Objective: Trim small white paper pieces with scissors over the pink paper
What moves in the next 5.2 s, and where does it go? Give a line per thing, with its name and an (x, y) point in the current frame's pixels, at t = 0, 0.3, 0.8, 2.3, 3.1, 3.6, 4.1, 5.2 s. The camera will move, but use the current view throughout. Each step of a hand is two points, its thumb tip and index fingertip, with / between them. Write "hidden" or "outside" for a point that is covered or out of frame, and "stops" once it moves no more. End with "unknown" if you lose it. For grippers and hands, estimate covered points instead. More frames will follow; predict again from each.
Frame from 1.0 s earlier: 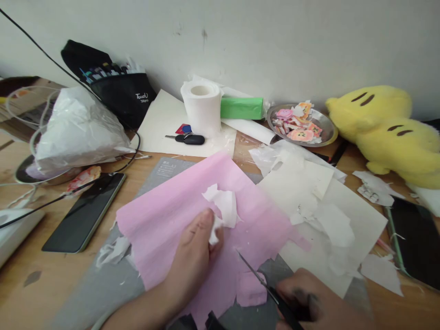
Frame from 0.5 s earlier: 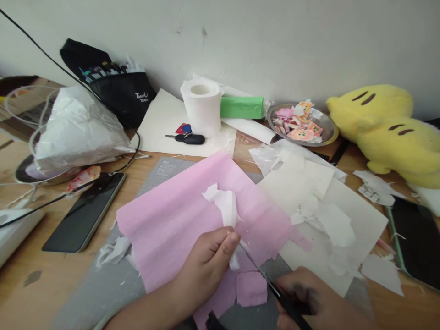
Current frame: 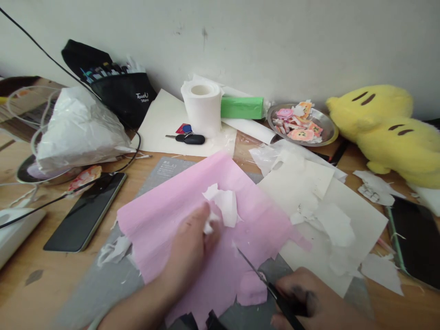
small crumpled white tissue piece: (210, 223) (226, 238) (234, 248) (230, 245) (235, 253) (213, 230) (235, 252) (229, 240)
left hand: (212, 204)/(212, 234) (224, 214)/(227, 242) (235, 224)/(227, 252) (222, 212)/(218, 240) (238, 231)/(227, 260) (210, 209)/(212, 234) (237, 227)/(229, 257) (230, 216)/(228, 245)
right hand: (271, 324)/(294, 319) outside (270, 324)/(295, 319) (270, 319)/(291, 325) (275, 327)/(294, 326) (272, 325)/outside (273, 329)/outside outside

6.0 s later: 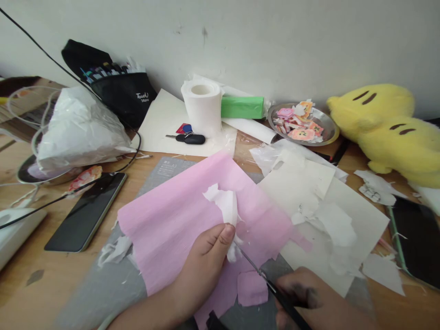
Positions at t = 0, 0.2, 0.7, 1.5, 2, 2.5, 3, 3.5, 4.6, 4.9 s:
black-handled scissors: (272, 289) (272, 292) (277, 286) (278, 288) (277, 282) (279, 286) (282, 288) (290, 253) (273, 210) (273, 210)
small crumpled white tissue piece: (234, 248) (201, 215) (219, 225) (234, 247) (231, 244) hidden hidden hidden hidden hidden
left hand: (238, 223)/(229, 253) (203, 200)/(202, 230) (218, 204)/(226, 219) (237, 222)/(245, 240) (233, 218)/(247, 226) (241, 234)/(242, 223) (249, 239)/(243, 247) (227, 216)/(222, 230) outside/(265, 281) (253, 311)/(249, 284)
right hand: (267, 321)/(289, 329) (275, 326)/outside (271, 313)/(295, 319) (278, 326)/(295, 322) (269, 313)/(292, 314) (272, 312)/(298, 318) (285, 311)/outside (274, 269)/(285, 271) (281, 282)/(281, 296) (279, 282)/(295, 290)

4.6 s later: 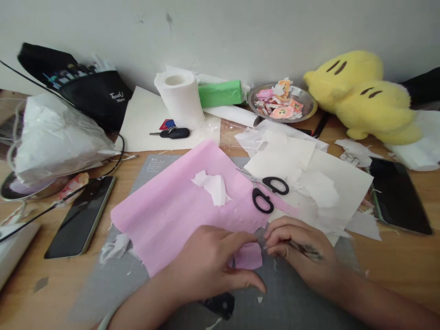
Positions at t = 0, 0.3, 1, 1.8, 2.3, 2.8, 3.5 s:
small crumpled white tissue piece: hidden hidden hidden hidden hidden (228, 223) (235, 214)
small pink paper square pad: (248, 256) (250, 258) (254, 247) (251, 241) (251, 241) (254, 228) (262, 217)
left hand: (270, 293)/(259, 248) (251, 275)/(246, 255) (254, 264)/(257, 240) (252, 256)/(254, 234) (252, 256)/(254, 234) (236, 229)/(239, 202) (241, 210)/(236, 221)
right hand: (270, 243)/(270, 254) (267, 243)/(283, 248) (266, 245)/(269, 251) (273, 247)/(264, 248) (268, 251)/(258, 249) (264, 248)/(267, 246) (271, 208)/(269, 196)

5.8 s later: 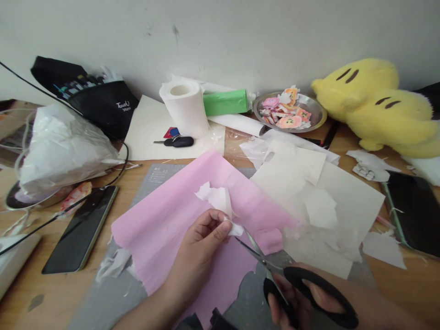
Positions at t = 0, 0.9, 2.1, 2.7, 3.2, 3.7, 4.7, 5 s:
black-handled scissors: hidden (275, 267) (275, 274) (274, 273) (275, 276) (274, 274) (300, 248) (299, 257)
small crumpled white tissue piece: (234, 228) (240, 238) (227, 220) (226, 225) (229, 227) (229, 228) (263, 262) (265, 274)
left hand: (230, 221)/(227, 228) (251, 244)/(249, 239) (231, 218)/(219, 221) (233, 223)/(218, 240) (228, 221)/(224, 225) (230, 221)/(222, 217) (271, 269)/(257, 258) (273, 281)/(262, 271)

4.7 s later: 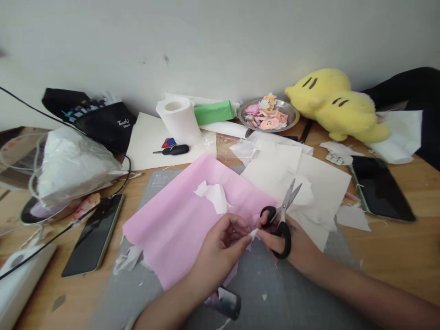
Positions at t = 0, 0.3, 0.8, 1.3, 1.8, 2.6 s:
black-handled scissors: (281, 220) (279, 224) (279, 240) (285, 230) (283, 223) (291, 253)
small crumpled white tissue piece: (253, 235) (254, 242) (252, 247) (257, 242) (256, 242) (229, 222)
left hand: (258, 236)/(247, 231) (260, 244)/(251, 239) (261, 243)/(257, 242) (258, 243)/(259, 230) (257, 241)/(258, 228) (234, 221)/(233, 208)
right hand: (253, 235)/(260, 226) (253, 241)/(261, 230) (255, 253)/(263, 245) (261, 227)/(260, 235) (261, 221)/(257, 225) (291, 254)/(262, 269)

